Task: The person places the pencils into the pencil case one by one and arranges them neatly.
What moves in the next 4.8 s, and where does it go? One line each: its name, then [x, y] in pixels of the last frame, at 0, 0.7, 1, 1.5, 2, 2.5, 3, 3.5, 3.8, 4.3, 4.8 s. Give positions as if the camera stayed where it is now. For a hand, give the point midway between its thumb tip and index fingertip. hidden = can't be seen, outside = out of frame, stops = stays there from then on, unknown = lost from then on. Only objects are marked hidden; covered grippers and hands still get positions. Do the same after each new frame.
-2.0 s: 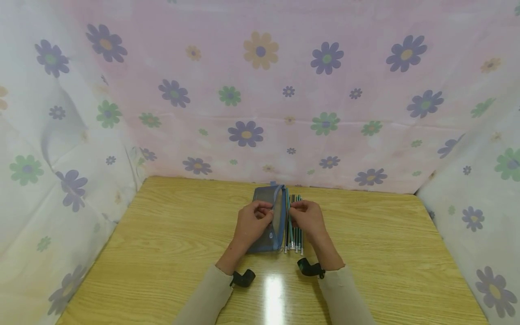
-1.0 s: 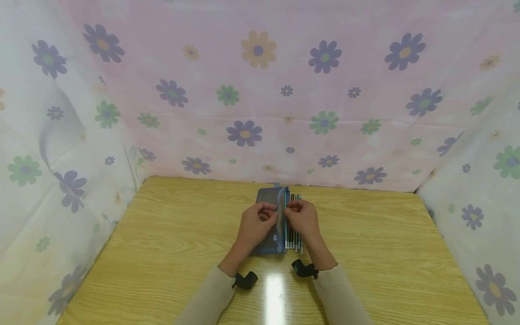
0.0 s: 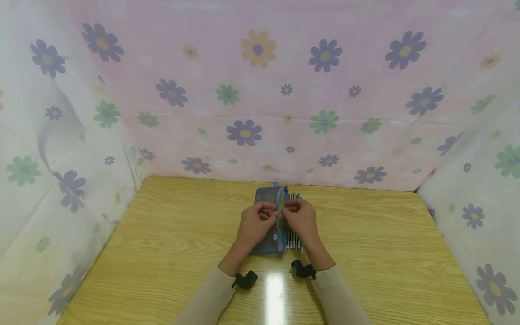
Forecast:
right hand: [279, 207] [286, 205] [291, 206] [296, 208] [297, 212] [298, 215] [297, 216] [301, 220] stops

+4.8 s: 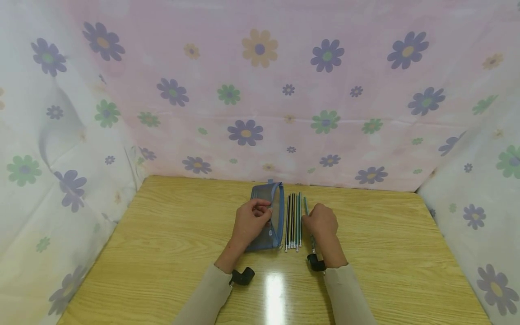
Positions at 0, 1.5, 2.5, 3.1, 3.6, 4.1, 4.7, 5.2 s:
teal pencil: [310, 225] [294, 215] [283, 216] [279, 217] hidden hidden hidden hidden
right hand: [304, 222] [290, 208] [278, 205] [274, 207] [274, 206] [283, 205] [291, 206] [294, 211]

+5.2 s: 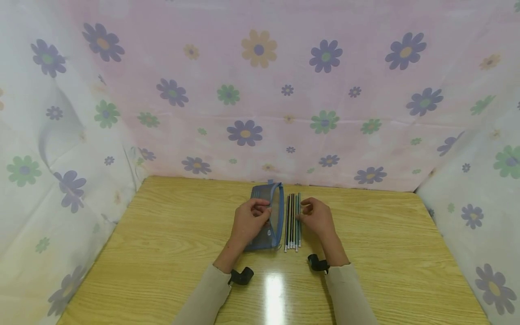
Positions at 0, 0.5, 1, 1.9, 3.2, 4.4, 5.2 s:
teal pencil: [300, 220] [301, 220] [307, 221] [309, 221] [302, 220] [284, 216] [280, 216]
right hand: [293, 210] [297, 212] [303, 216] [305, 222] [295, 215] [279, 208] [274, 210]

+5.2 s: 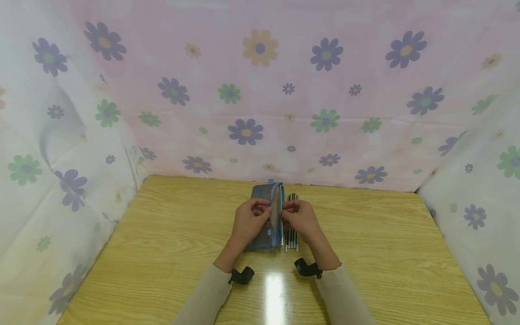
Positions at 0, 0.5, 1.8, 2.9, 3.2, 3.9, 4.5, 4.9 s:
right hand: [276, 209] [274, 208] [289, 204] [293, 210] [294, 211] [295, 212] [298, 215] [303, 220]

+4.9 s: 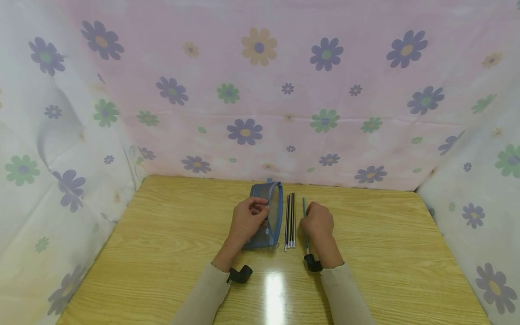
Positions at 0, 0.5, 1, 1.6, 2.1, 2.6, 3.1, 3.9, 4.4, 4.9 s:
teal pencil: [306, 225] [309, 227] [308, 225] [305, 222] [300, 220] [290, 217] [285, 216] [280, 215] [278, 215] hidden
right hand: [302, 219] [303, 223] [302, 222] [298, 217] [293, 211] [284, 208] [279, 207] [275, 204] stops

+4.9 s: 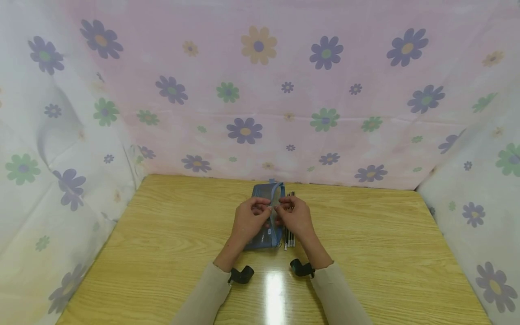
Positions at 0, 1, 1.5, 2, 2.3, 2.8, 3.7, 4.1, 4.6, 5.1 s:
right hand: [272, 204] [284, 200] [290, 205] [292, 210] [291, 211] [292, 211] [300, 223] [299, 223] [299, 219] [295, 212]

